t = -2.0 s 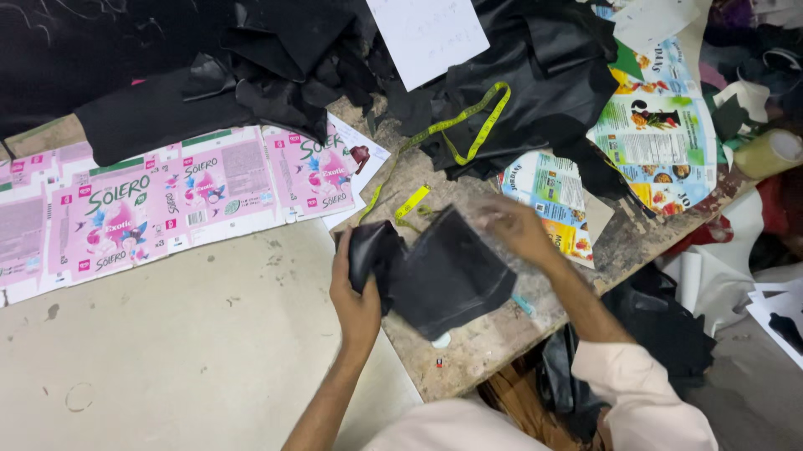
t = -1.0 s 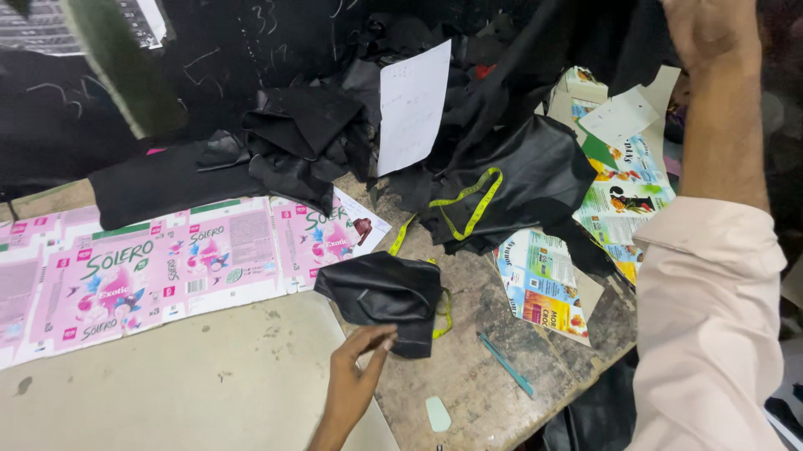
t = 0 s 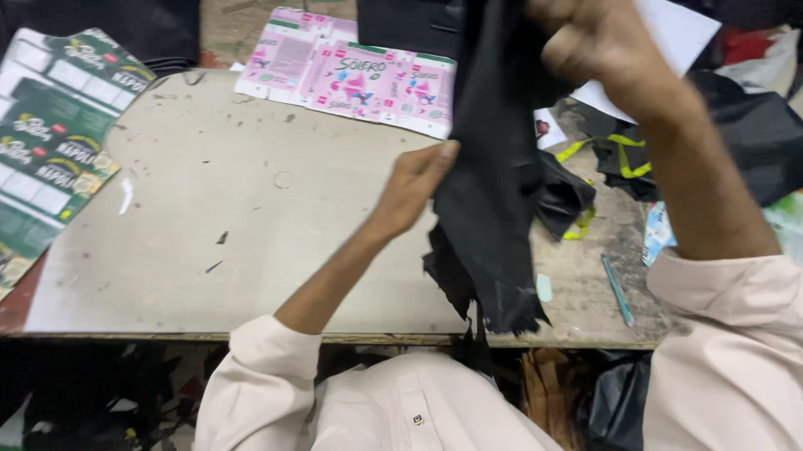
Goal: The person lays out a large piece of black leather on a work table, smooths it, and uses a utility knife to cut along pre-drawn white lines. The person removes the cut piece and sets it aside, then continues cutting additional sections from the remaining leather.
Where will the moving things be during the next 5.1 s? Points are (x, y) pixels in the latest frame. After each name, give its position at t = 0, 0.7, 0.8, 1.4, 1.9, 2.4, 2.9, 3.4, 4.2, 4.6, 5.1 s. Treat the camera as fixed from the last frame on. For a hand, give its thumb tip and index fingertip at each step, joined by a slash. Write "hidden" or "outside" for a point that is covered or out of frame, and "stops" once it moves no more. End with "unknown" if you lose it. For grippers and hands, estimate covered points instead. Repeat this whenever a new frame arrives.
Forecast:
black leather scrap: (492, 175) (342, 165) (332, 169) (548, 208) hidden hidden hidden hidden hidden hidden hidden
green Napoli cardboard template: (56, 138) (56, 138) (56, 138) (56, 138) (56, 138) (56, 138) outside outside (89, 30) stops
large black leather hide: hidden outside outside outside outside outside outside outside outside (22, 394) (348, 268)
left hand: (451, 149)/(453, 178) (291, 274)/(296, 257) (324, 264)/(302, 238) (434, 316)/(457, 264) (355, 311)/(360, 294) (203, 278)/(200, 268) outside outside outside outside (216, 202)/(192, 168)
right hand: (560, 63)/outside (356, 267)/(372, 215) (345, 285)/(341, 244) (522, 246)/(510, 221) (501, 158)/(497, 138) (224, 189)/(215, 159) (121, 80)/(126, 83) (140, 4)/(134, 3) (114, 149)/(69, 56) (209, 327)/(213, 305) (506, 218)/(514, 205)

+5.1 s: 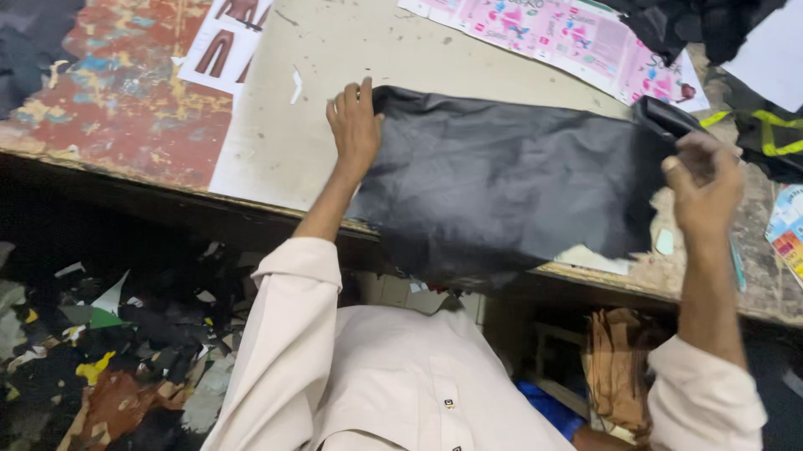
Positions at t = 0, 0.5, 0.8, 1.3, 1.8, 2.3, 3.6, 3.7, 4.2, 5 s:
large black leather hide: (508, 188) (495, 180) (491, 184) (527, 167) (646, 223) outside (433, 104) (438, 105) (441, 107) (432, 107)
left hand: (384, 110)/(374, 72) (410, 245)/(396, 249) (408, 277)/(399, 291) (491, 248)/(498, 255) (414, 123)/(467, 130) outside (353, 185)/(329, 165) (392, 229)/(391, 205) (384, 232)/(396, 214) (457, 166)/(455, 138)
right hand: (668, 165)/(682, 153) (508, 339)/(505, 328) (477, 322)/(473, 310) (560, 221)/(500, 216) outside outside (559, 210)/(563, 198) (528, 238)/(532, 221) (508, 247)/(506, 234) (433, 199)/(440, 169)

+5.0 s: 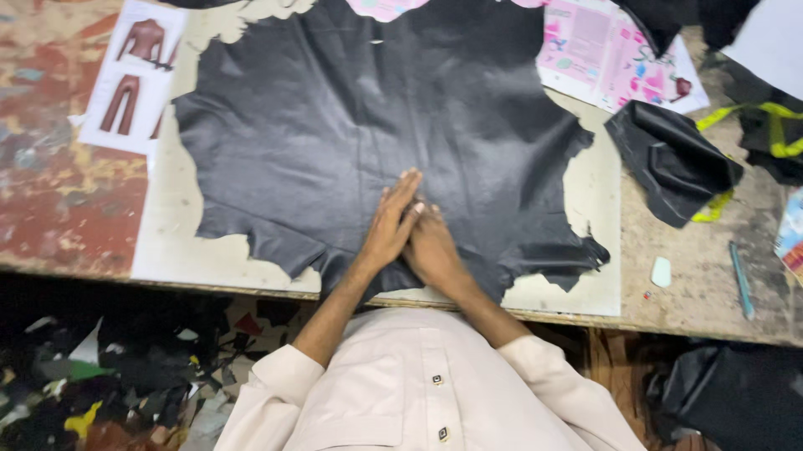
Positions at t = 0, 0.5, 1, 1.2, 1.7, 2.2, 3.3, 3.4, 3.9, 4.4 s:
chalk-marked black leather pattern piece: (673, 160) (673, 160) (673, 160) (673, 160) outside outside (425, 174) (392, 181) (382, 182) (373, 165)
left hand: (420, 206)/(415, 173) (229, 183)/(176, 179) (536, 211)/(533, 171) (612, 297)/(616, 249) (641, 198)/(623, 157) (733, 127)/(776, 86) (301, 182)/(356, 155) (236, 219)/(295, 190) (289, 197)/(271, 156) (250, 176)/(257, 167)
right hand: (399, 241)/(404, 205) (572, 244)/(602, 225) (585, 266)/(585, 261) (655, 240)/(660, 218) outside outside (530, 253)/(526, 209) (502, 251)/(502, 209) (521, 182)/(497, 173) (541, 166)/(537, 160)

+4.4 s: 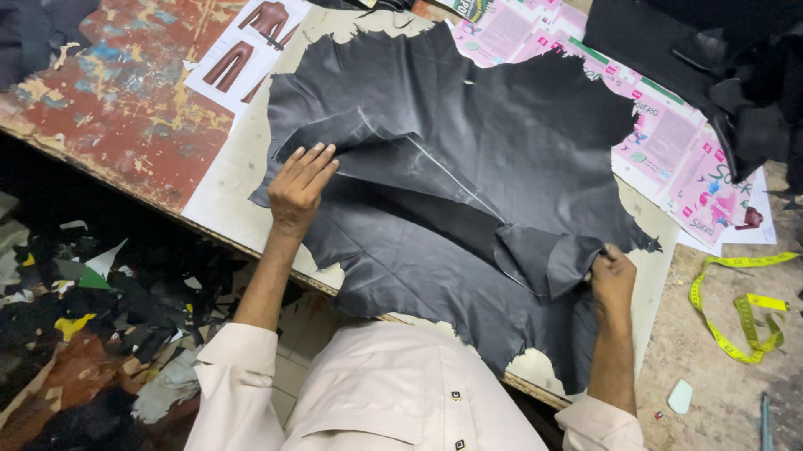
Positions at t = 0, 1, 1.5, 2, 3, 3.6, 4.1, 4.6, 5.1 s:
chalk-marked black leather pattern piece: (433, 194) (431, 241) (430, 238) (429, 228) (437, 217) (429, 192) (456, 148) (460, 140) (460, 141)
left hand: (322, 167)/(331, 162) (429, 252)/(423, 194) (417, 246)/(416, 188) (417, 242)/(420, 182) (422, 232)/(416, 172) (405, 173)/(374, 127) (429, 118)/(405, 71) (395, 110)/(360, 65) (386, 107)/(348, 63)
right hand: (590, 249)/(587, 242) (596, 230)/(598, 227) (579, 261)/(569, 221) (573, 263)/(578, 248) (651, 192)/(636, 175) (498, 185)/(532, 155) (520, 146)/(558, 120) (523, 134)/(557, 108) (544, 135)/(569, 110)

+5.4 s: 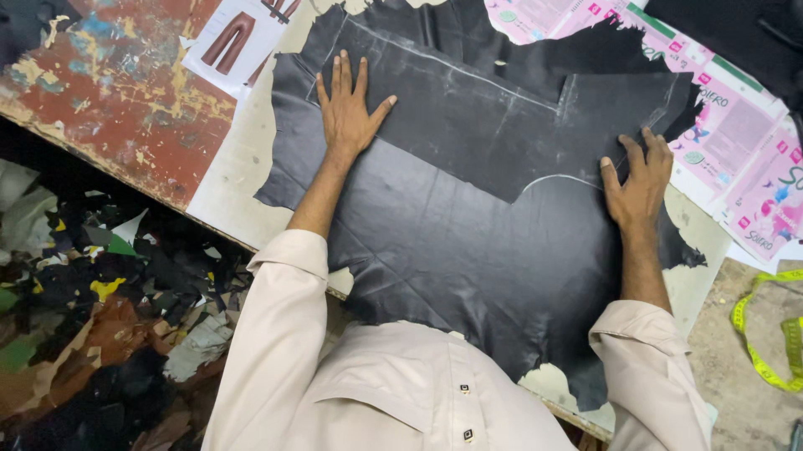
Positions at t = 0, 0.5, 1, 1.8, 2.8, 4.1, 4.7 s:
chalk-marked black leather pattern piece: (483, 132) (482, 133) (484, 126) (461, 191) (460, 246) (466, 250) (473, 256)
left hand: (403, 90)/(364, 42) (370, 101)/(359, 68) (359, 99)/(346, 67) (343, 184)/(329, 155) (349, 218)/(309, 191) (356, 232)/(336, 202) (346, 223)/(328, 193)
right hand: (601, 160)/(621, 135) (614, 174)/(628, 150) (610, 174)/(626, 145) (566, 262)/(587, 227) (557, 324)/(579, 293) (544, 340)/(574, 306) (546, 339)/(577, 303)

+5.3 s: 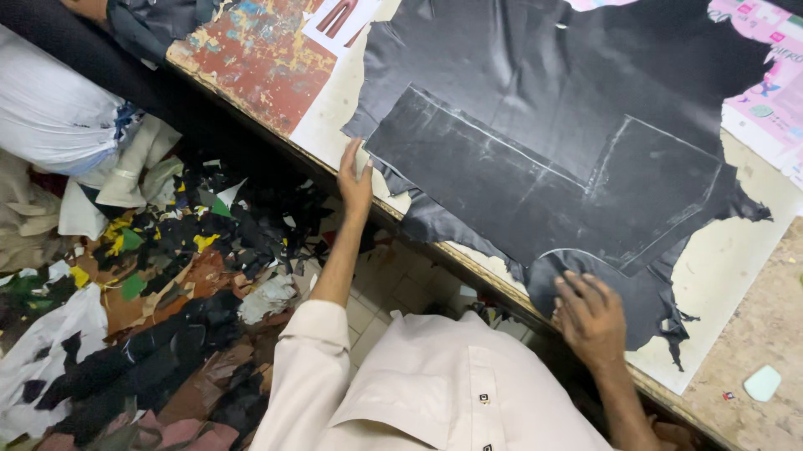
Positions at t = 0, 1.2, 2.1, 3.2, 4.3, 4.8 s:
chalk-marked black leather pattern piece: (527, 194) (528, 189) (529, 174) (523, 180) (521, 194) (521, 194)
large black leather hide: (558, 144) (549, 138) (543, 127) (526, 127) stops
left hand: (374, 156)/(362, 130) (425, 226)/(420, 211) (353, 116)/(330, 92) (372, 145)/(384, 126) (553, 237)/(572, 201) (546, 234)/(570, 204)
right hand: (554, 301)/(556, 277) (436, 175)/(430, 137) (437, 172)/(431, 132) (446, 174)/(445, 134) (615, 321)/(628, 296) (654, 319)/(669, 331)

